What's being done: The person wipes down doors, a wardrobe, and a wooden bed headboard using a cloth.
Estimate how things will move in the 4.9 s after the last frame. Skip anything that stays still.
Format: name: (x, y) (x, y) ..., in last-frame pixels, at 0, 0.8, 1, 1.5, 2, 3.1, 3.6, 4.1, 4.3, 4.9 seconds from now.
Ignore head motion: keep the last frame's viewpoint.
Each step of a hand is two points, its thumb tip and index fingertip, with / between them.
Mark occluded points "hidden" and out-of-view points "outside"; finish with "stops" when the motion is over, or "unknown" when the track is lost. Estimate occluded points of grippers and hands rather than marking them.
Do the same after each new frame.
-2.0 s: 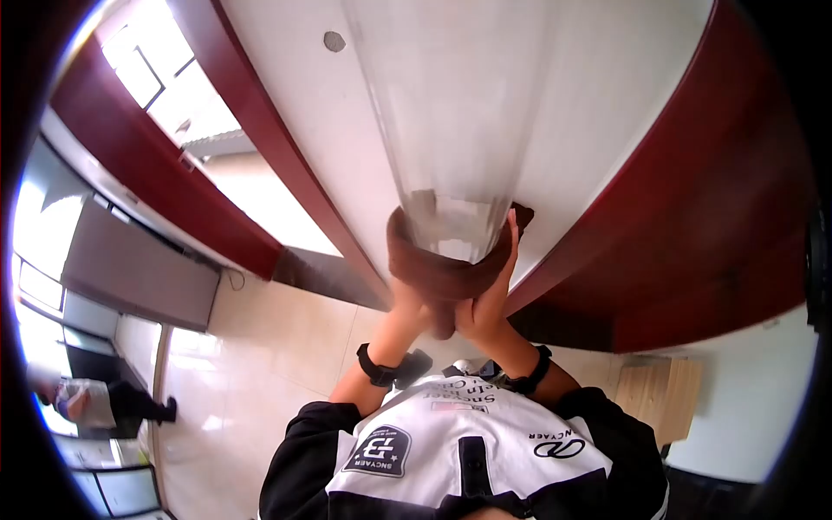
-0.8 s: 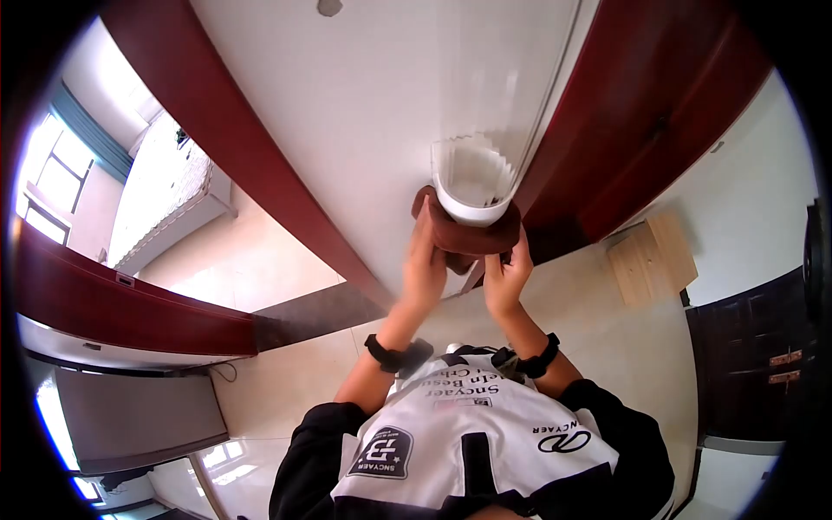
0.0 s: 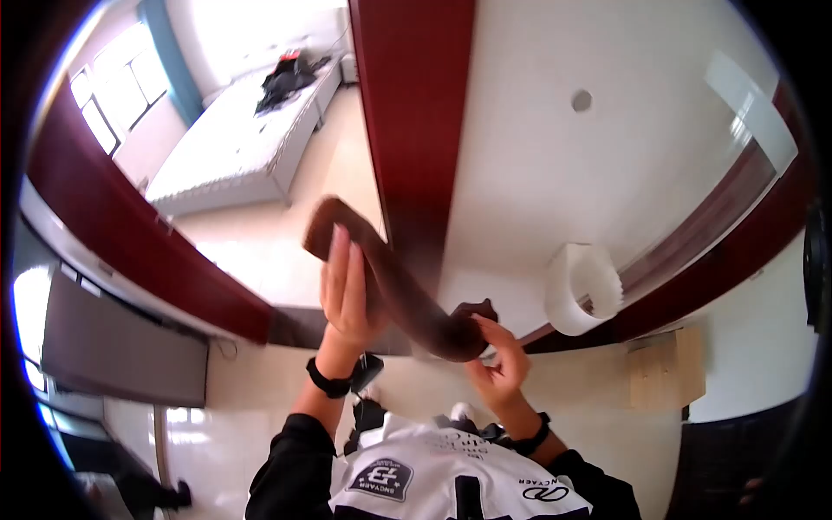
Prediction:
brown cloth: (403, 294) (397, 143) (416, 112) (421, 216) (431, 102) (393, 157) (397, 135) (407, 118) (403, 110) (398, 107)
left hand: (376, 269)/(348, 240) (389, 138)/(395, 47) (401, 117)/(406, 25) (433, 218)/(436, 154) (430, 166)/(449, 118) (396, 163)/(421, 115) (423, 137)/(427, 84) (432, 104)/(413, 53) (435, 111)/(419, 57) (430, 112)/(414, 59)
right hand: (460, 349)/(479, 325) (382, 232)/(461, 201) (396, 223)/(472, 205) (420, 253)/(441, 254) (415, 96)/(418, 40) (394, 190)/(409, 117) (402, 134)/(409, 82) (409, 142)/(423, 94) (403, 108)/(408, 65) (426, 102)/(388, 10)

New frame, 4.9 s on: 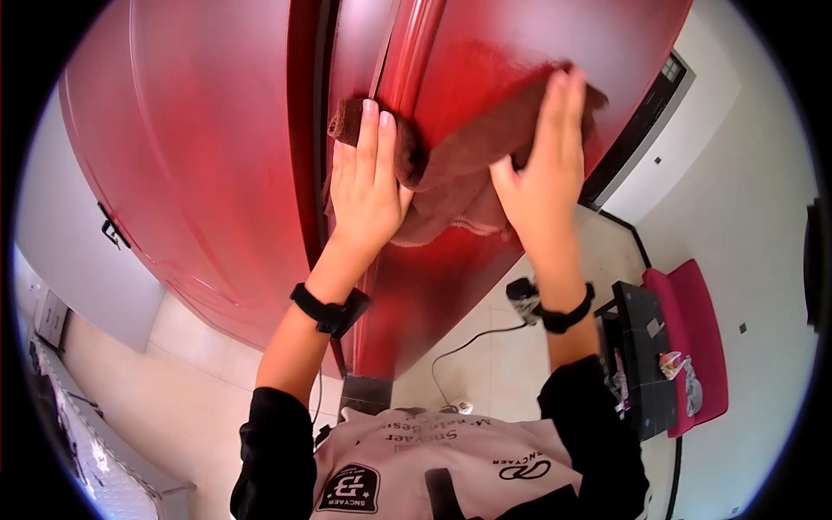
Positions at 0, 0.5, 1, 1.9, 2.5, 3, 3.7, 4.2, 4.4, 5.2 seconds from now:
brown cloth: (458, 169) (404, 116) (467, 180) (433, 161) (420, 272) (373, 275) (398, 241) (395, 253) (390, 254) (371, 277)
left hand: (400, 165)/(383, 111) (408, 157)/(374, 111) (412, 163)/(391, 112) (404, 177)/(384, 133) (314, 244)/(316, 228) (271, 260)/(281, 233) (368, 157)/(383, 107) (372, 182)/(387, 132) (370, 191)/(377, 142) (362, 221)/(373, 169)
right hand: (503, 143)/(559, 73) (406, 133)/(431, 44) (505, 162)/(581, 112) (468, 137)/(500, 63) (520, 224)/(515, 207) (460, 247)/(453, 234) (479, 255)/(477, 234) (461, 265)/(458, 243) (458, 270)/(454, 248) (422, 283)/(413, 260)

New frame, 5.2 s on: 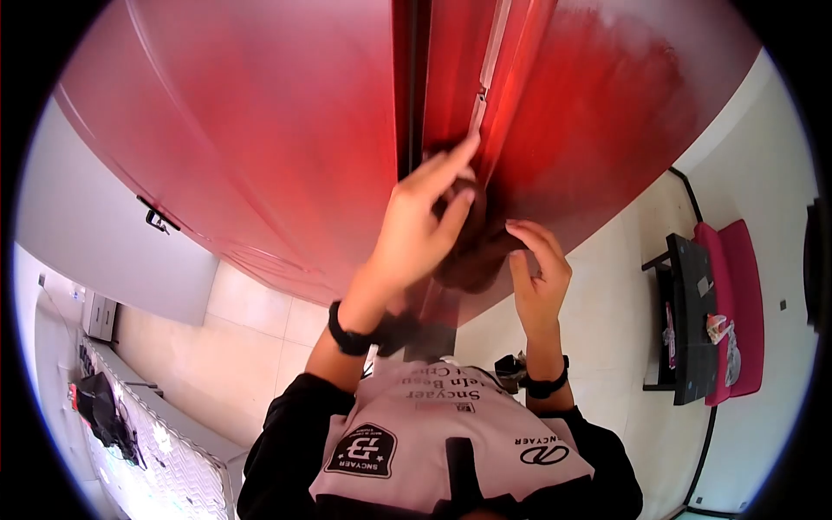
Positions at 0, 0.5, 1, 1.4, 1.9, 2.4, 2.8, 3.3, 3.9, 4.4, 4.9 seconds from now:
brown cloth: (473, 247) (361, 197) (332, 180) (289, 105) (363, 159) (280, 121) (332, 124) (271, 136) (370, 129) (249, 135) (332, 111)
left hand: (464, 191)/(475, 137) (210, 183)/(198, 166) (295, 180)/(244, 150) (317, 137)/(312, 59) (383, 172)/(428, 144) (246, 112)/(215, 65) (333, 122)/(333, 61) (227, 96)/(207, 61) (379, 108)/(390, 40) (206, 99)/(191, 59) (394, 84)/(432, 36)
right hand: (519, 249)/(511, 226) (525, 201)/(547, 153) (365, 202)/(371, 161) (361, 217)/(373, 176) (382, 244)/(396, 215) (344, 179)/(363, 114) (373, 183)/(383, 130) (341, 190)/(338, 130) (367, 211)/(388, 160) (306, 219)/(301, 158) (391, 223)/(399, 175)

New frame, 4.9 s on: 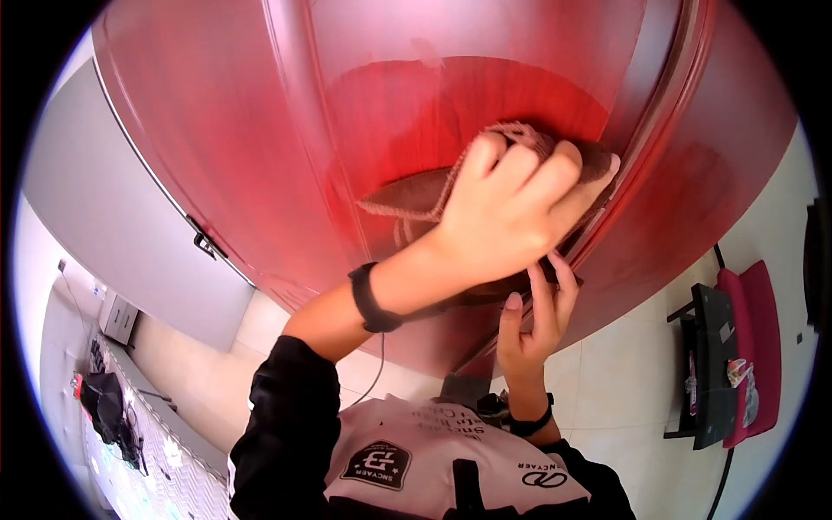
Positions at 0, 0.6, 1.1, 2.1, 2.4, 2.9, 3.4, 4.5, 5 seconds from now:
brown cloth: (487, 195) (452, 178) (448, 219) (439, 249) (438, 216) (404, 190) (401, 100) (394, 82) (417, 135)
left hand: (560, 190)/(602, 162) (416, 114)/(439, 45) (400, 125)/(402, 42) (348, 216)/(345, 196) (340, 217)/(366, 212) (361, 163)/(344, 111) (362, 123)/(389, 53) (377, 104)/(387, 45) (394, 157)/(412, 109)
right hand: (517, 298)/(532, 259) (466, 293)/(490, 240) (493, 307)/(524, 257) (496, 274)/(507, 235) (512, 220)/(512, 177) (481, 208)/(473, 184) (429, 120)/(435, 53) (420, 104)/(416, 40) (435, 158)/(436, 99)

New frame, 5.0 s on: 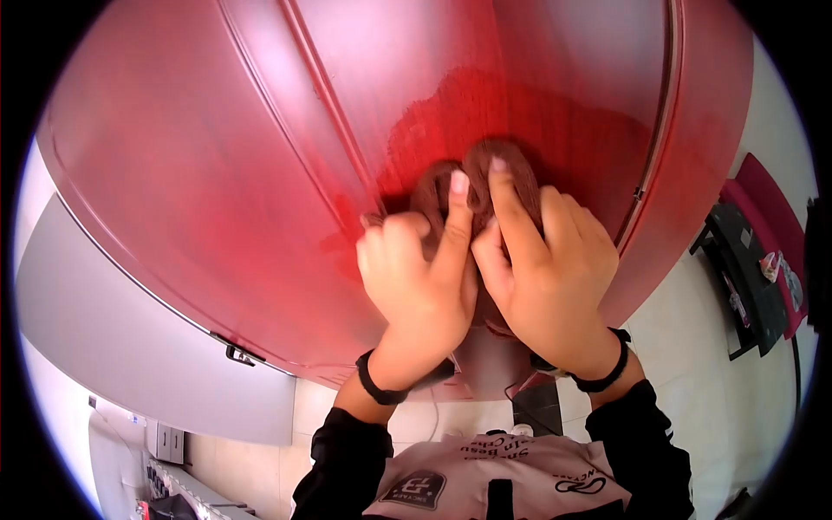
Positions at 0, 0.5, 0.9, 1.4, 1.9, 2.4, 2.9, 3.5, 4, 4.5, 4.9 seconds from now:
brown cloth: (477, 201) (492, 185) (482, 185) (449, 177) (425, 192) (408, 211) (356, 201) (444, 246) (425, 188) (449, 190) (449, 216)
left hand: (453, 228)/(463, 175) (450, 212)/(476, 151) (444, 210)/(468, 155) (420, 204)/(432, 140) (401, 222)/(407, 166) (391, 231)/(397, 184) (365, 232)/(348, 188) (344, 259)/(355, 253) (385, 233)/(360, 224) (436, 234)/(431, 191) (419, 244)/(412, 221)
right hand: (501, 219)/(493, 161) (516, 190)/(509, 129) (512, 198)/(497, 140) (480, 182)/(461, 118) (456, 204)/(430, 149) (447, 227)/(416, 175) (403, 226)/(370, 183) (576, 178)/(557, 175) (469, 181)/(483, 159) (486, 212)/(499, 210) (468, 239)/(470, 205)

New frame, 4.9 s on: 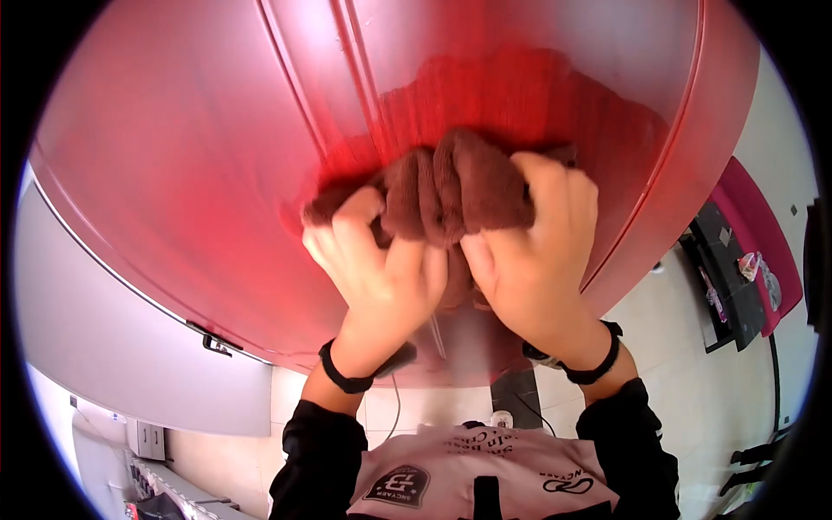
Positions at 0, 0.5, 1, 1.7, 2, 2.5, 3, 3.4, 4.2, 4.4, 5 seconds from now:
brown cloth: (449, 195) (437, 186) (384, 175) (403, 184) (436, 236) (381, 201) (553, 196) (567, 199) (545, 251) (523, 290) (454, 377)
left hand: (414, 224)/(409, 200) (401, 226)/(396, 198) (372, 227)/(368, 220) (379, 234)/(383, 214) (407, 268)/(412, 254) (396, 248)/(373, 214) (537, 240)/(523, 191) (551, 233)/(550, 198) (484, 276)/(469, 243) (463, 294)/(442, 277) (398, 360)/(390, 331)
right hand: (468, 220)/(474, 184) (473, 211)/(481, 186) (424, 211)/(435, 188) (438, 219)/(456, 202) (461, 252)/(463, 225) (415, 229)/(422, 218) (596, 208)/(608, 193) (594, 223)/(608, 215) (579, 270)/(590, 257) (573, 285)/(579, 279) (470, 333)/(448, 305)

